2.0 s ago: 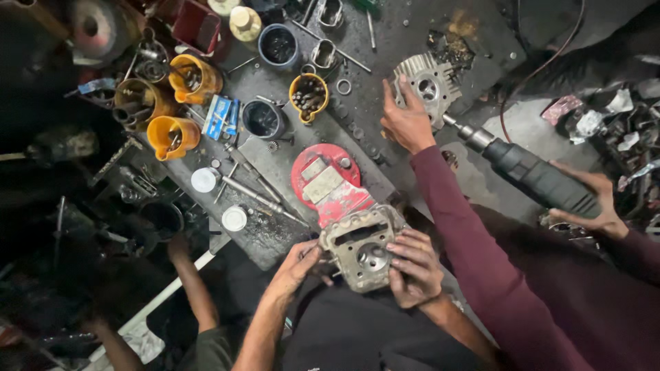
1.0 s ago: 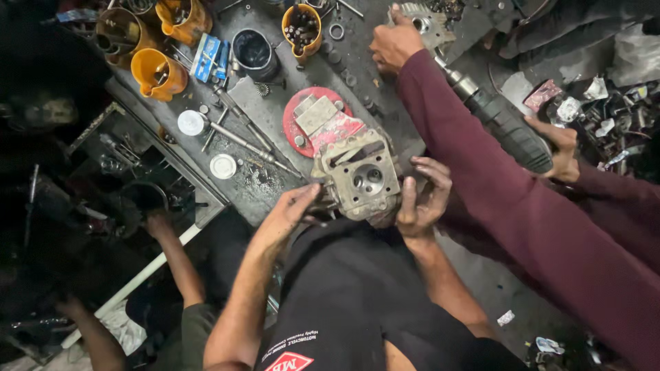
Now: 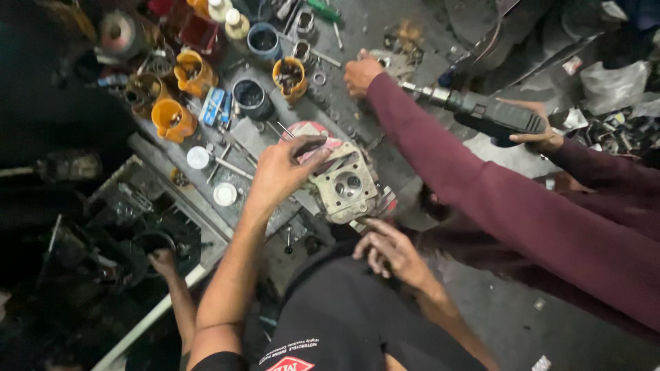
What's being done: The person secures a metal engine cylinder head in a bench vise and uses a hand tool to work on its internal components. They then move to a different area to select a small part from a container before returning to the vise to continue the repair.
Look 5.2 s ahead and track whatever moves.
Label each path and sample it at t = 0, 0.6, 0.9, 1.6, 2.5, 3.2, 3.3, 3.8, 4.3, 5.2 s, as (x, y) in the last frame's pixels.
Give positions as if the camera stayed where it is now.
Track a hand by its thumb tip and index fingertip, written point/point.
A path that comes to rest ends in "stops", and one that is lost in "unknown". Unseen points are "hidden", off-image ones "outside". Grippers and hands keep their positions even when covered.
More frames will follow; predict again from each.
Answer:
metal engine cylinder head: (345, 185) (344, 171) (355, 179) (340, 175) (340, 183) (338, 179) (337, 178) (340, 178) (344, 176) (345, 170)
steel vise handle: hidden (385, 244) (385, 244) (385, 244) (395, 224) (385, 220) (386, 219) (384, 218) (389, 215) (390, 211)
left hand: (325, 155)/(319, 142) (302, 172)/(304, 174) (342, 237)/(348, 224) (276, 183)/(281, 183) (312, 193)/(308, 181) (322, 191)/(311, 177) (320, 190)/(310, 177) (318, 184)/(320, 177) (319, 186)/(322, 176) (330, 186)/(322, 168)
right hand: (374, 236)/(361, 221) (381, 175)/(382, 172) (350, 136)/(356, 133) (354, 139)/(353, 122) (403, 203)/(400, 199) (392, 211)/(388, 202) (391, 211)/(386, 202) (393, 205)/(387, 203) (406, 205)/(400, 203) (396, 225)/(390, 204)

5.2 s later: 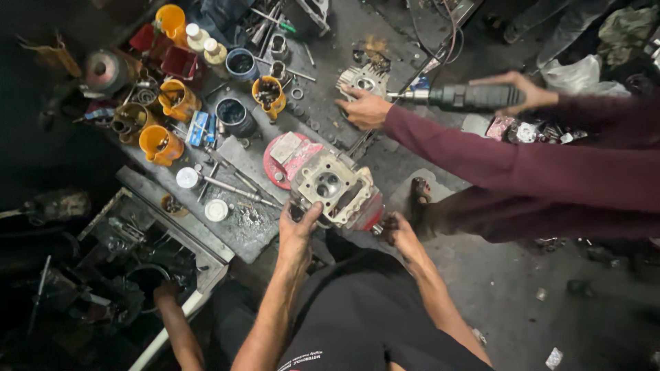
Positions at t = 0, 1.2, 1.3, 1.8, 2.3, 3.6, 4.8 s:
metal engine cylinder head: (332, 187) (331, 202) (333, 201) (339, 191) (338, 194) (336, 189) (345, 190)
steel vise handle: (383, 226) (380, 234) (382, 233) (382, 234) (381, 236) (381, 231) (393, 213)
right hand: (391, 238)/(382, 220) (372, 204)/(366, 205) (373, 201)/(366, 204) (392, 207)/(387, 211) (393, 193)/(400, 210) (369, 244)/(355, 243) (399, 203)/(390, 205)

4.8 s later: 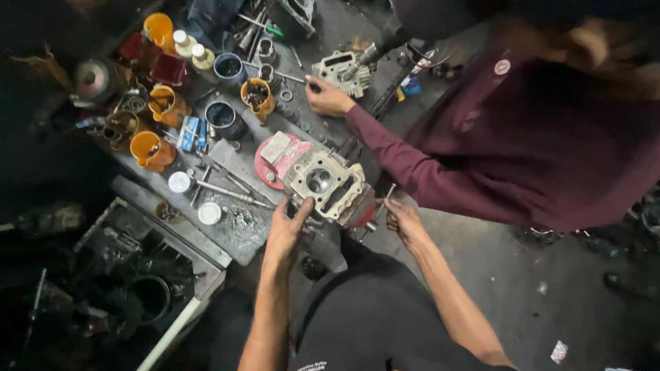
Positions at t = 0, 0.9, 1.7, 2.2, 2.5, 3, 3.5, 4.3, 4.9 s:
metal engine cylinder head: (326, 184) (326, 180) (328, 181) (333, 185) (329, 184) (325, 187) (330, 186) (337, 194) (332, 190)
steel vise handle: (379, 209) (365, 230) (371, 232) (383, 226) (365, 249) (357, 252) (364, 250) (386, 239) (383, 232)
left hand: (313, 198)/(307, 187) (310, 198)/(305, 188) (313, 200)/(308, 190) (320, 204)/(310, 189) (313, 202)/(309, 186) (314, 205)/(309, 194) (319, 208)/(313, 194) (324, 212)/(321, 196) (320, 210)/(320, 196)
right hand: (386, 199)/(378, 201) (356, 263)/(349, 255) (381, 244)/(378, 249) (390, 210)/(383, 212) (375, 267)/(359, 260) (375, 266)/(361, 257) (375, 277)/(362, 263) (376, 238)/(373, 246) (391, 216)/(384, 214)

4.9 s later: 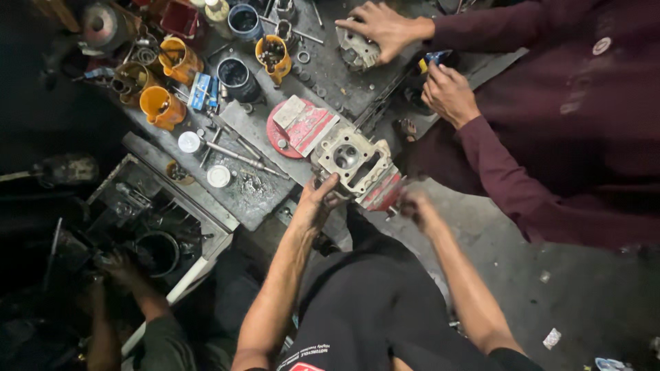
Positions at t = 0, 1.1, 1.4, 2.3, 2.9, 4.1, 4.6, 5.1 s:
metal engine cylinder head: (350, 160) (355, 155) (357, 155) (361, 162) (361, 171) (362, 159) stops
steel vise handle: (396, 208) (405, 207) (399, 218) (389, 233) (387, 243) (388, 234) (390, 229) (414, 216)
left hand: (336, 179)/(336, 165) (347, 183)/(339, 166) (348, 181)/(342, 166) (352, 188)/(344, 178) (348, 202)/(337, 191) (348, 181)/(342, 170) (348, 182)/(342, 170) (350, 187)/(340, 174)
right hand: (406, 193)/(400, 190) (410, 202)/(404, 173) (381, 241)/(374, 245) (374, 250)/(394, 249) (380, 258)/(377, 251) (378, 256)/(375, 251) (376, 250)/(375, 246) (411, 205)/(425, 202)

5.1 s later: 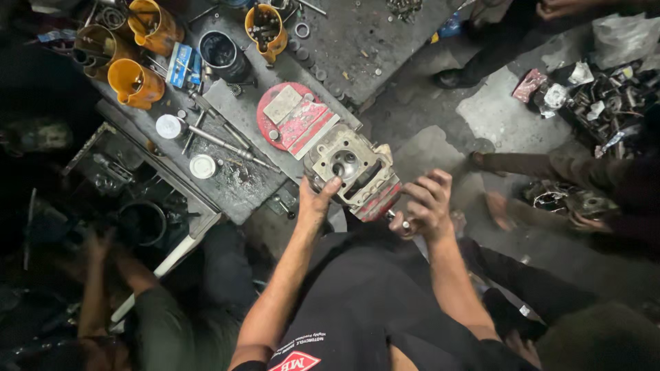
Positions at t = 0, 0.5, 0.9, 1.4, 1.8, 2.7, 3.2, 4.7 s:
steel vise handle: (399, 220) (422, 201) (421, 195) (423, 189) (433, 190) (412, 191) (399, 201) (392, 204)
thin steel engine valve: hidden hidden hidden hidden hidden (307, 177) (301, 172) (285, 182)
left hand: (337, 179)/(329, 162) (347, 186)/(338, 167) (330, 181)/(328, 171) (292, 185)/(295, 206) (296, 186)/(304, 199) (346, 167)/(333, 186) (344, 169)/(330, 190) (330, 183)/(313, 198)
right hand: (397, 207)/(412, 207) (432, 180)/(443, 171) (437, 171)/(437, 160) (440, 160)/(446, 154) (438, 154)/(442, 141) (423, 167)/(422, 165) (409, 159)/(399, 157) (426, 171)/(424, 166)

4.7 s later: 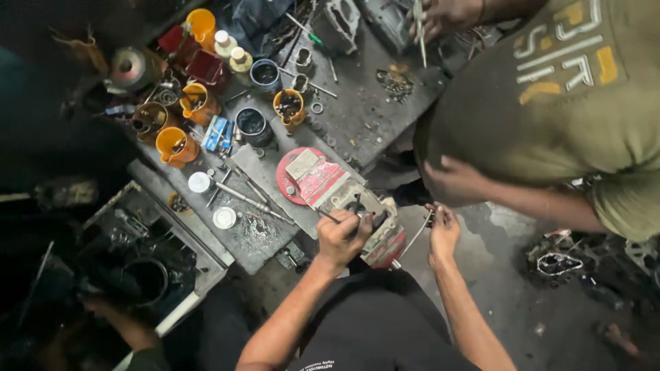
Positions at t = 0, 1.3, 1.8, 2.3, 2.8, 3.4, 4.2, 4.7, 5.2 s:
steel vise handle: (415, 238) hidden (408, 269) stops
thin steel engine valve: (329, 216) (388, 280) (414, 235) (389, 206) (391, 208) (385, 224) (377, 245) (380, 206) hidden
thin steel engine valve: hidden (365, 258) (343, 249) (344, 253) hidden hidden hidden (335, 224) (337, 231)
left hand: (369, 215)/(355, 229) (383, 291)/(396, 290) (338, 232)/(348, 228) (338, 228)/(348, 241) (349, 229)/(357, 221) (356, 224)/(362, 221) (362, 250)/(371, 240) (351, 221)/(338, 215) (357, 225)/(338, 219)
right hand: (439, 208)/(435, 203) (399, 276)/(395, 264) (418, 242)/(422, 232) (405, 200)/(398, 197) (389, 218)/(387, 215) (373, 224)/(389, 206) (393, 255)/(381, 227) (386, 192)/(393, 191) (384, 210)/(393, 208)

